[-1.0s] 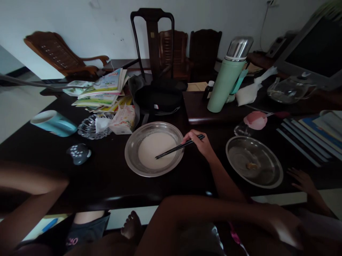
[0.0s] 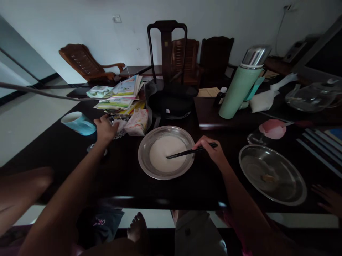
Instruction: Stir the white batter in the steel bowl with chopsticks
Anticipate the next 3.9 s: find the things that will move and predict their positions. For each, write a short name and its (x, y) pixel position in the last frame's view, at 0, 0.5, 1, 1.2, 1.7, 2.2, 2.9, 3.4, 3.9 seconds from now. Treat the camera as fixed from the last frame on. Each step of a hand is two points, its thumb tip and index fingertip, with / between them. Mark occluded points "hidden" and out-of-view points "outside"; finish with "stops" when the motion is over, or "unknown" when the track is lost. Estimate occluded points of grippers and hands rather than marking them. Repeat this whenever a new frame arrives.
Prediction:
black chopsticks: (191, 151) (188, 148) (196, 147) (187, 152) (196, 146) (194, 151) (194, 151) (187, 148) (193, 150)
left hand: (114, 108)/(109, 119) (118, 120)/(117, 128) (120, 128)/(118, 127) (119, 128)/(119, 127) (131, 134)/(138, 143) (140, 143)/(142, 154) stops

